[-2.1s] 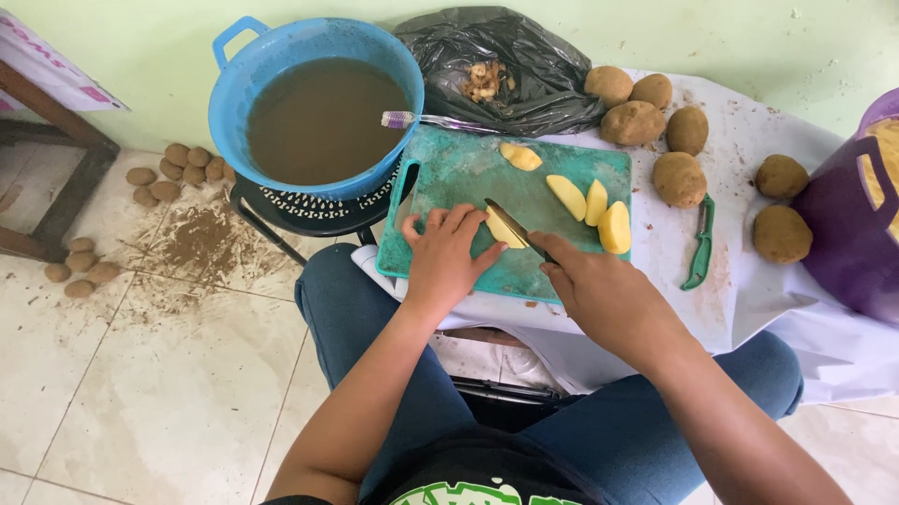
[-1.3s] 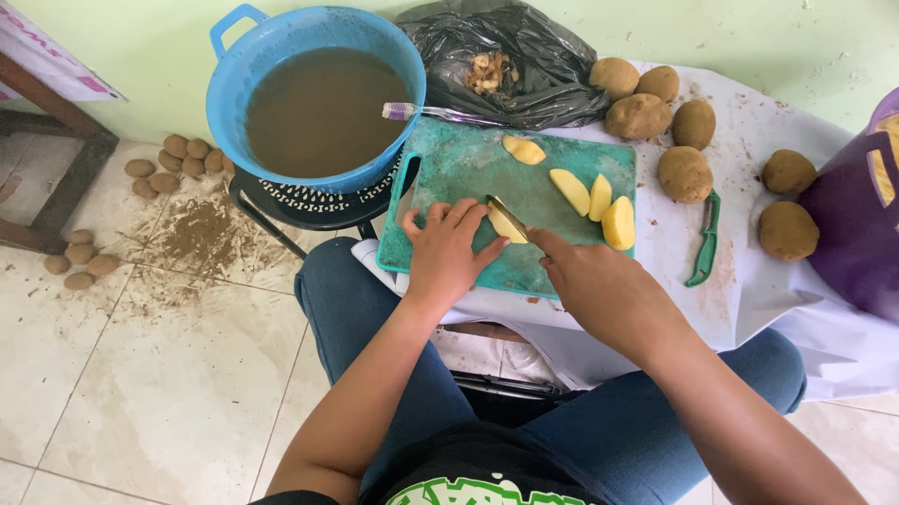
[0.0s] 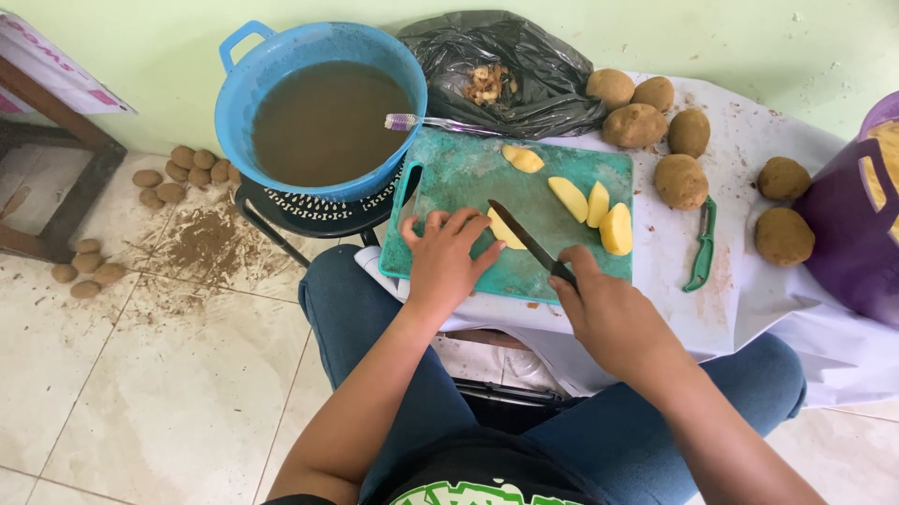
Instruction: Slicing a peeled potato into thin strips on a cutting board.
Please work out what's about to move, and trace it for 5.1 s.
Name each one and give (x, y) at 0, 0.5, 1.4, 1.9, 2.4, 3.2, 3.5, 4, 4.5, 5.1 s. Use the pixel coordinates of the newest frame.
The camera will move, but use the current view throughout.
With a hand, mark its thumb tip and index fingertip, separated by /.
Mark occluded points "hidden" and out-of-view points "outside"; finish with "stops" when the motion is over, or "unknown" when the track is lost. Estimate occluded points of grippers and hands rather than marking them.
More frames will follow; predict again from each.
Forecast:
kitchen knife with black handle: (546, 260) (534, 252) (531, 252) (561, 285) (541, 262) (539, 263) (541, 263) (538, 264) (531, 260) (570, 289)
right hand: (559, 283)/(563, 263) (544, 266)/(549, 261) (543, 271)/(551, 275) (571, 302)/(577, 296) (548, 278)/(556, 270) (549, 280)/(555, 282) (550, 280)/(556, 282) (547, 279)/(554, 278) (540, 277)/(548, 281) (583, 311)/(589, 304)

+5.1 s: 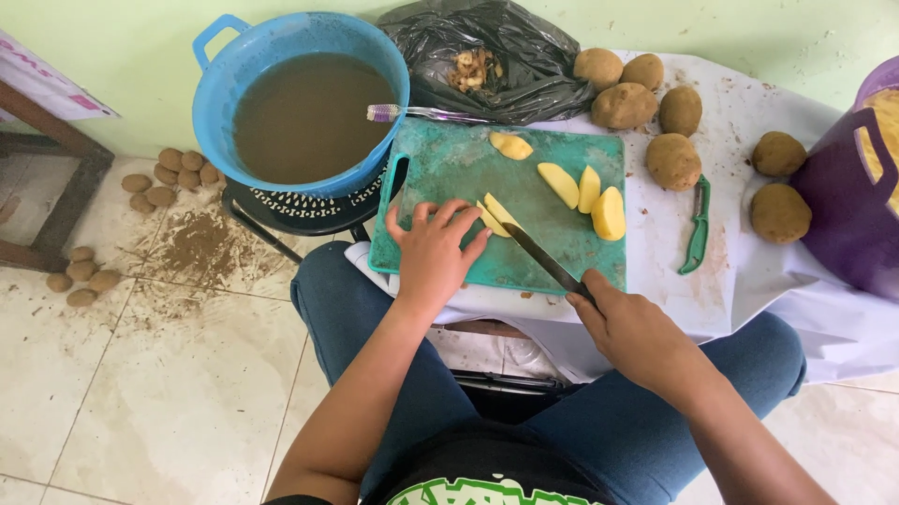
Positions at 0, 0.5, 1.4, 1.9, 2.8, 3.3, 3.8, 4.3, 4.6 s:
kitchen knife with black handle: (563, 276) (530, 252) (521, 247) (563, 281) (527, 248) (523, 253) (550, 270) (527, 251) (522, 248)
right hand: (576, 297)/(583, 291) (538, 271)/(546, 272) (530, 269)/(536, 273) (576, 302)/(585, 293) (535, 268)/(542, 273) (535, 273)/(542, 268) (562, 291)/(571, 282) (534, 272)/(543, 265) (528, 267)/(538, 267)

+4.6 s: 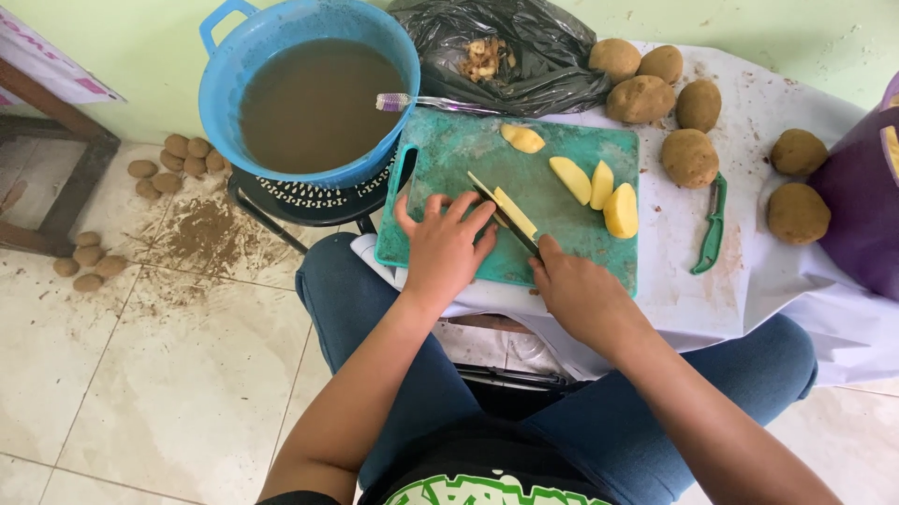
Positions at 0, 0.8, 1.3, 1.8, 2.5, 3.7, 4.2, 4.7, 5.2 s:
kitchen knife with black handle: (531, 245) (540, 255) (531, 253) (564, 284) (596, 256) (607, 249) stops
left hand: (496, 220)/(492, 208) (495, 223)/(490, 213) (495, 224)/(491, 213) (493, 223)/(489, 216) (513, 248)/(512, 207) (503, 185)/(521, 175) (506, 200)/(508, 174) (488, 207)/(491, 199) (487, 196)/(491, 193)
right hand: (538, 265)/(548, 265) (551, 277)/(562, 273) (535, 274)/(545, 277) (578, 310)/(587, 301) (608, 273)/(606, 297) (618, 257)/(603, 280) stops

